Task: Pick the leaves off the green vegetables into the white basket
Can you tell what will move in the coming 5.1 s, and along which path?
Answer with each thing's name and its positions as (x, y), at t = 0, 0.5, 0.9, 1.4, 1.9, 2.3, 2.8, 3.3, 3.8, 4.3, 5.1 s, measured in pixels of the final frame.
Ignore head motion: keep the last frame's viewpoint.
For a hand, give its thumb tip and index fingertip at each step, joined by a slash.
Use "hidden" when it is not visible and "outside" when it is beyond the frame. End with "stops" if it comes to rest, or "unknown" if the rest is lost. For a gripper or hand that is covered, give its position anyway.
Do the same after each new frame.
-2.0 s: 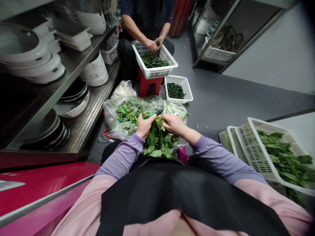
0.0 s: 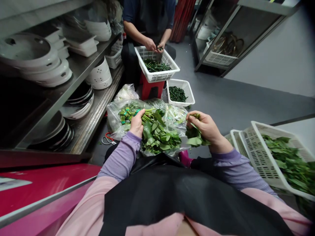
bunch of leafy greens with teal tie: (153, 125) (156, 127) (156, 129) (145, 128) (143, 123) (156, 128) (160, 134) (155, 136) (163, 137) (161, 137) (163, 139)
handful of green leafy sprigs: (195, 134) (179, 131) (184, 126) (171, 112) (162, 121) (172, 131) (175, 136) (191, 141) (184, 140) (186, 142) (182, 144)
left hand: (144, 109)/(144, 111) (151, 111)/(148, 112) (151, 111)/(150, 113) (140, 108)/(138, 110) (135, 103)/(136, 110) (154, 111)/(152, 112) (163, 119)/(163, 114) (160, 119)/(156, 118) (171, 122)/(169, 119) (162, 122)/(162, 117) (168, 123)/(167, 121)
right hand: (189, 118)/(187, 119) (162, 123)/(163, 121) (160, 124)/(161, 112) (157, 112)/(157, 112) (143, 109)/(146, 107) (154, 120)/(154, 120) (161, 125)/(158, 124) (176, 131)/(176, 131) (166, 128)/(168, 128) (178, 128)/(175, 128) (171, 126)/(169, 124)

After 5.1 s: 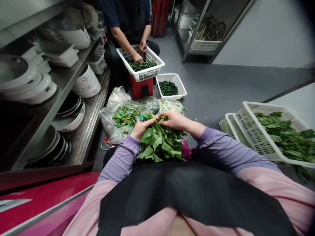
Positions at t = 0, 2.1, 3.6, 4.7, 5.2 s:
bunch of leafy greens with teal tie: (155, 136) (154, 134) (136, 113) (152, 135) (154, 134)
handful of green leafy sprigs: (174, 138) (181, 135) hidden hidden hidden
handful of green leafy sprigs: hidden hidden hidden (177, 133) (167, 136)
left hand: (156, 120)/(155, 118) (154, 117)/(152, 118) (128, 102)/(127, 103) (152, 115)/(151, 116) (155, 117)/(151, 119)
right hand: (161, 122)/(160, 121) (170, 122)/(169, 125) (243, 129)/(240, 127) (161, 123)/(158, 127) (159, 114)/(163, 117)

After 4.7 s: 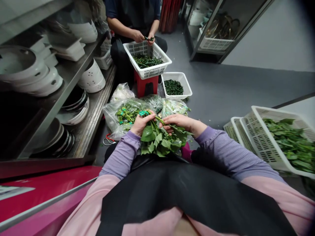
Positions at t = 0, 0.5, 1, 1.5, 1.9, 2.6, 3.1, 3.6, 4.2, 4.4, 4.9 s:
bunch of leafy greens with teal tie: (154, 134) (156, 134) (152, 131) (148, 127) (149, 130) (149, 132) stops
handful of green leafy sprigs: (179, 134) (169, 136) (164, 129) (169, 134) (174, 134) (169, 139) (175, 137) stops
right hand: (164, 124)/(160, 127) (162, 114)/(167, 117) (153, 115)/(152, 115) (151, 122)/(150, 120) (158, 119)/(159, 120) (159, 127)/(158, 124) (163, 126)/(163, 125) (164, 124)/(163, 125) (163, 127)/(164, 127) (164, 127)/(168, 129) (161, 125)/(162, 127)

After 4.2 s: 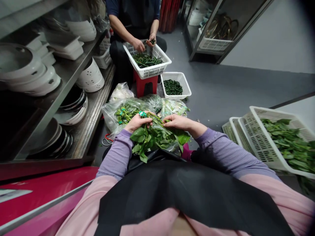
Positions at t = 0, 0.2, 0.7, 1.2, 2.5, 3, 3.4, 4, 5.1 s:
handful of green leafy sprigs: (177, 136) (178, 136) (175, 137) (175, 137) (180, 123) (174, 137) (171, 139) (167, 128) (165, 133)
left hand: (153, 119)/(155, 117) (153, 116)/(152, 118) (152, 118)/(152, 117) (153, 118)/(152, 118) (150, 112)/(147, 114) (151, 114)/(149, 115) (152, 116)/(150, 116) (150, 114)/(147, 115) (148, 113)/(147, 112)
right hand: (163, 127)/(164, 127) (164, 127)/(168, 129) (161, 126)/(162, 128) (163, 120)/(164, 123) (185, 107)/(181, 109) (160, 129)/(159, 130) (156, 129)/(156, 130) (168, 112)/(167, 114) (157, 116)/(158, 120)

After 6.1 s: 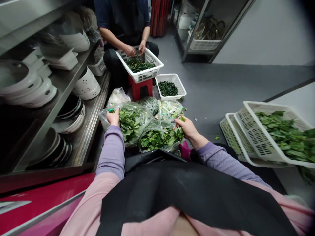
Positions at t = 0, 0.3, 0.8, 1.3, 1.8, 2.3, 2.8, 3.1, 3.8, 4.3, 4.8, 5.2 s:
bunch of leafy greens with teal tie: (127, 123) (127, 122) (125, 124) (151, 146) (154, 145) (151, 142) (148, 136) (153, 132) (161, 145) (157, 143) (132, 125) (138, 124)
handful of green leafy sprigs: (174, 133) (172, 135) (165, 137) (167, 141) (177, 148) (183, 150) (184, 152) (179, 147) (184, 145) (177, 145) (176, 127) (178, 132)
left hand: (119, 109)/(115, 111) (120, 107)/(118, 110) (116, 111)/(116, 111) (152, 128)/(154, 130) (161, 129)/(159, 128) (155, 127)/(152, 127) (165, 137)/(165, 136) (168, 145)/(171, 142) (160, 133)/(158, 132) (157, 126)/(155, 127) (127, 111)/(124, 110) (135, 110)/(132, 113)
right hand: (174, 120)/(179, 124) (168, 124)/(174, 125) (158, 125)/(164, 125) (158, 135)/(160, 135) (161, 137)/(166, 138) (167, 136)/(168, 140) (177, 136)/(179, 139) (179, 125)/(184, 130) (171, 137)/(167, 136) (164, 132)/(165, 134) (177, 116)/(178, 116) (172, 118)/(172, 120)

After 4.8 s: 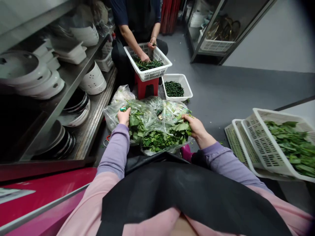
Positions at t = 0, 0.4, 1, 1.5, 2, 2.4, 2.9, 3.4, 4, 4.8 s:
bunch of leafy greens with teal tie: (135, 123) (142, 124) (149, 142) (147, 143) (148, 142) (149, 142) (151, 139) (149, 139) (153, 137) (138, 126)
handful of green leafy sprigs: (181, 130) (183, 135) (173, 140) (169, 140) (172, 140) (169, 141) (171, 143) (175, 146) (181, 143) (178, 131)
left hand: (132, 109)/(128, 108) (140, 108)/(137, 111) (156, 125)/(157, 122) (155, 125)/(157, 122) (155, 125)/(156, 124) (155, 122)/(154, 123) (147, 121)/(147, 120) (151, 127)/(151, 125) (156, 128)/(153, 126) (138, 110)/(134, 110)
right hand: (183, 118)/(184, 119) (178, 120)/(178, 122) (160, 128)/(160, 128) stops

